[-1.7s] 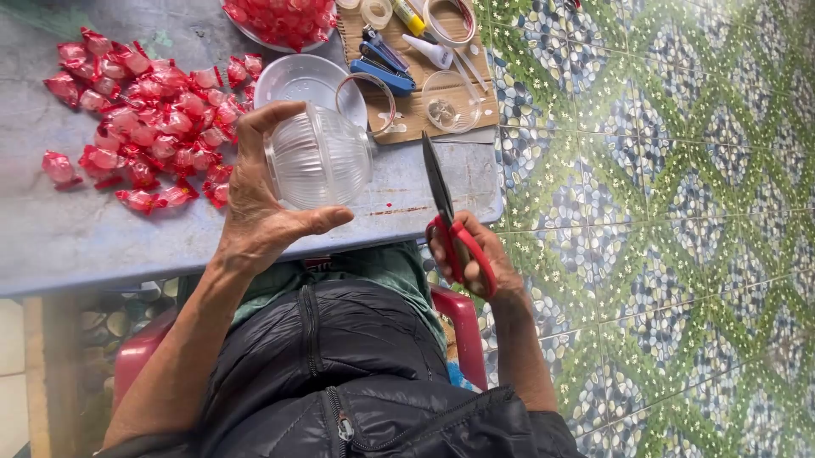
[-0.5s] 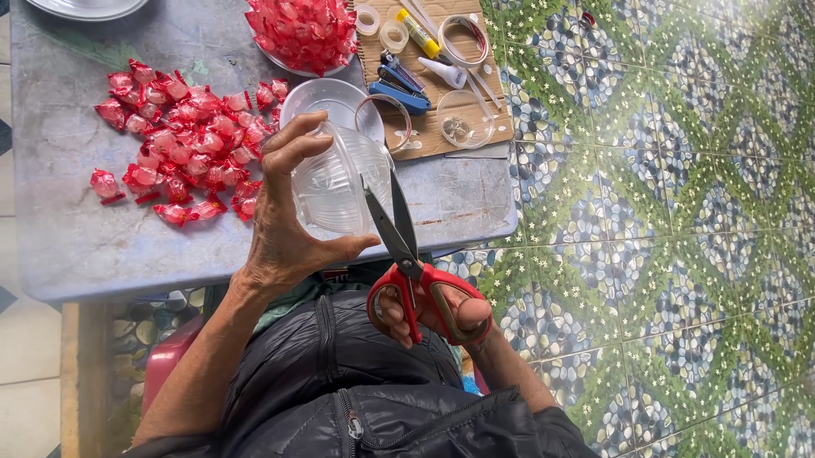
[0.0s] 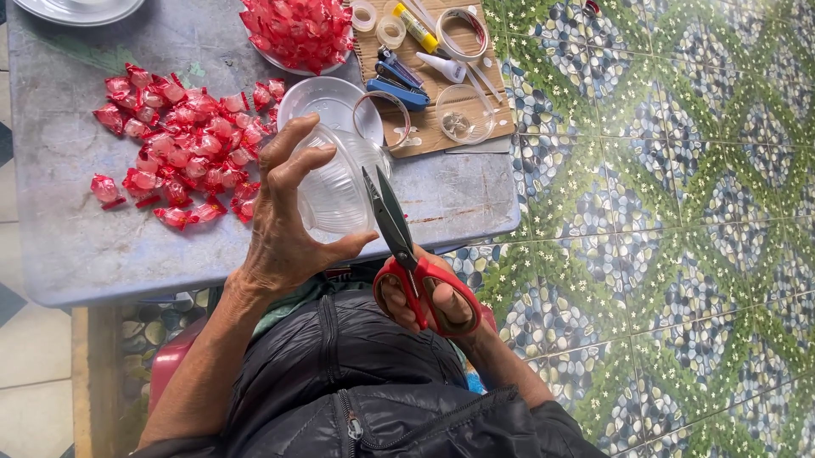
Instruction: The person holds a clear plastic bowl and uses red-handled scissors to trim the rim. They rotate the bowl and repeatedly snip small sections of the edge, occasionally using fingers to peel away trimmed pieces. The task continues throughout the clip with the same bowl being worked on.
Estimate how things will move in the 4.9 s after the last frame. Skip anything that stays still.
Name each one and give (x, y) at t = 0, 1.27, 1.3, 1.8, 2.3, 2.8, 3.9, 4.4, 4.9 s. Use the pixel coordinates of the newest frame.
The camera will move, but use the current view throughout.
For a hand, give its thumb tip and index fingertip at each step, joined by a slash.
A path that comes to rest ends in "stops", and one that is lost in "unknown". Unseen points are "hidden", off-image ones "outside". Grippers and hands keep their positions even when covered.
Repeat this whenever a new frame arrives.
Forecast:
clear ribbed plastic bowl: (341, 179) (360, 211) (363, 208) (378, 207) (380, 206) (377, 203) (373, 201) (384, 211) (380, 221)
red-handled scissors: (407, 261) (436, 196) (437, 195) (466, 192) stops
left hand: (377, 228)/(325, 154) (360, 265)/(355, 163) (369, 266)/(355, 163) (405, 269)/(369, 170) (406, 264)/(375, 175) (398, 253)/(375, 172) (393, 248)/(378, 171) (406, 271)/(378, 169) (386, 271)/(380, 176)
right hand: (444, 293)/(386, 266) (447, 208)/(447, 185) (448, 207)/(447, 183) (413, 222)/(423, 197) (420, 204)/(424, 202) (420, 204)/(422, 205) (419, 196)/(423, 199) (430, 195)/(433, 189) (420, 203)/(411, 182)

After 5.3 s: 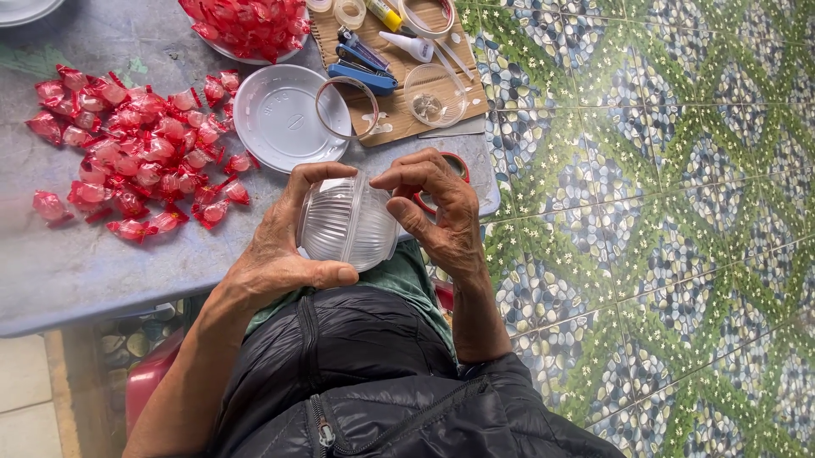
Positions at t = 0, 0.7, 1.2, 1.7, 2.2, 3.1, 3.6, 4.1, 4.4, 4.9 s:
clear ribbed plastic bowl: (349, 221) (347, 213) (341, 209) (339, 205) (341, 209) (346, 232) (345, 230) (347, 230) (340, 227) (334, 218)
left hand: (358, 272)/(349, 175) (373, 267)/(347, 169) (355, 261)/(333, 164) (360, 258)/(330, 163) (360, 261)/(330, 165) (346, 287)/(353, 185) (349, 283)/(352, 184) (349, 282)/(353, 183) (328, 274)/(348, 179) (310, 255)/(338, 169)

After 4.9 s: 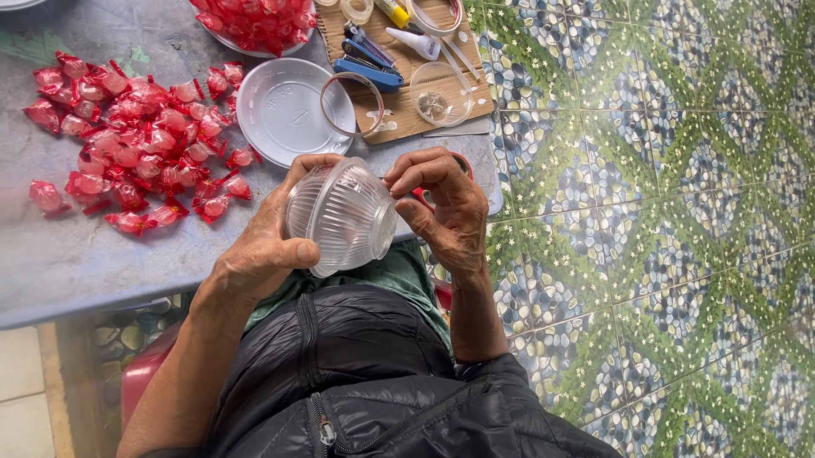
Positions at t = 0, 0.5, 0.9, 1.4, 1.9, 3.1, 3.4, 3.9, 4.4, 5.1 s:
clear ribbed plastic bowl: (340, 216) (338, 207) (339, 205) (339, 199) (338, 195) stops
left hand: (316, 254)/(343, 167) (327, 254)/(335, 156) (339, 254)/(335, 154) (351, 250)/(329, 155) (361, 248)/(325, 152) (367, 248)/(331, 155) (366, 244)/(329, 154) stops
right hand: (401, 201)/(399, 187) (397, 188)/(402, 178) (397, 194)/(398, 182) (392, 191)/(389, 176) (385, 184)/(383, 177) (392, 178)/(388, 173) (390, 175)/(385, 172) stops

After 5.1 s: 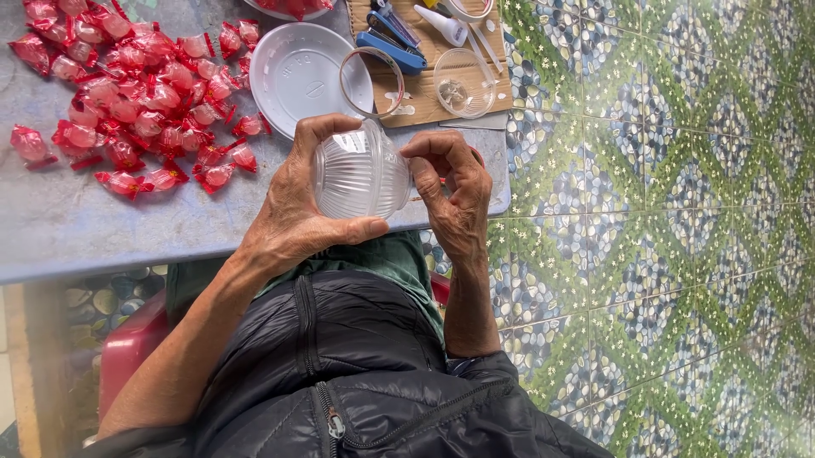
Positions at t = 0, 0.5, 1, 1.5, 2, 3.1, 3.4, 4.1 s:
left hand: (383, 226)/(353, 128) (375, 222)/(352, 128) (365, 211)/(339, 113) (375, 234)/(344, 116) (378, 242)/(348, 117) (390, 231)/(354, 115) (384, 219)/(372, 129) (374, 211)/(370, 126)
right hand: (415, 159)/(408, 153) (418, 159)/(411, 152) (411, 172)/(411, 148) (354, 238)/(389, 131) (351, 239)/(384, 138) (393, 222)/(391, 137) (404, 174)/(404, 160) (405, 170)/(405, 171)

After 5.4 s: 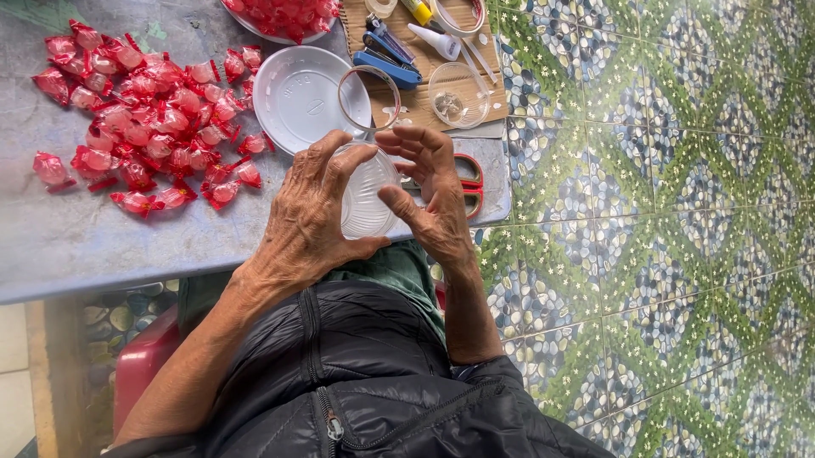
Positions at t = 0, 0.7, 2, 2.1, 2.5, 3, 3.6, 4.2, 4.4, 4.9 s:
clear ribbed plastic bowl: (360, 191) (361, 190) (364, 167) (363, 163) (350, 158) (341, 154) (334, 152) (316, 149) stops
left hand: (385, 241)/(374, 147) (379, 230)/(363, 128) (357, 195)/(318, 101) (354, 195)/(324, 109) (353, 187)/(318, 111) (350, 184)/(312, 113) (344, 184)/(294, 110) (339, 180)/(287, 102) (340, 186)/(289, 106) (342, 191)/(298, 108)
right hand: (378, 189)/(398, 127) (350, 213)/(391, 108) (374, 198)/(395, 125) (374, 198)/(397, 129) (372, 192)/(392, 134) (371, 184)/(384, 157) (380, 175)/(386, 169) (370, 183)/(378, 178) (371, 184)/(376, 179) (373, 189)/(381, 183)

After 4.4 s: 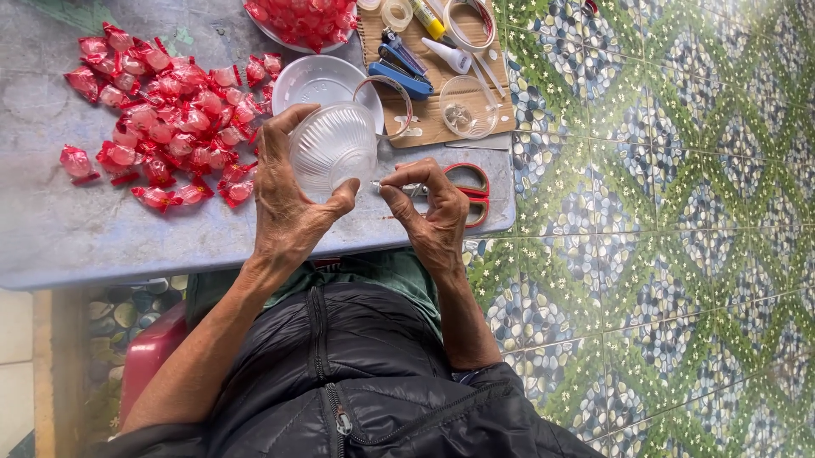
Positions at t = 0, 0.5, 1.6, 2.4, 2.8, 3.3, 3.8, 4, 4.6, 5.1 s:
clear ribbed plastic bowl: (331, 153) (333, 156) (352, 238) (269, 112) (278, 121) (355, 173) (363, 186) (350, 163) (360, 172) (365, 175)
left hand: (353, 188)/(309, 110) (354, 193)/(317, 113) (337, 274)/(374, 197) (273, 160)/(284, 107) (308, 161)/(236, 77) (353, 214)/(336, 123) (339, 229)/(345, 127) (328, 197)/(313, 112) (332, 205)/(331, 122) (359, 216)/(341, 114)
right hand: (382, 187)/(387, 182) (384, 192)/(392, 187) (480, 154)/(485, 154) (438, 185)/(446, 175) (465, 199)/(476, 183) (438, 211)/(444, 202) (443, 211)/(457, 202) (427, 213)/(437, 199) (410, 210)/(421, 201) (426, 202)/(433, 193)

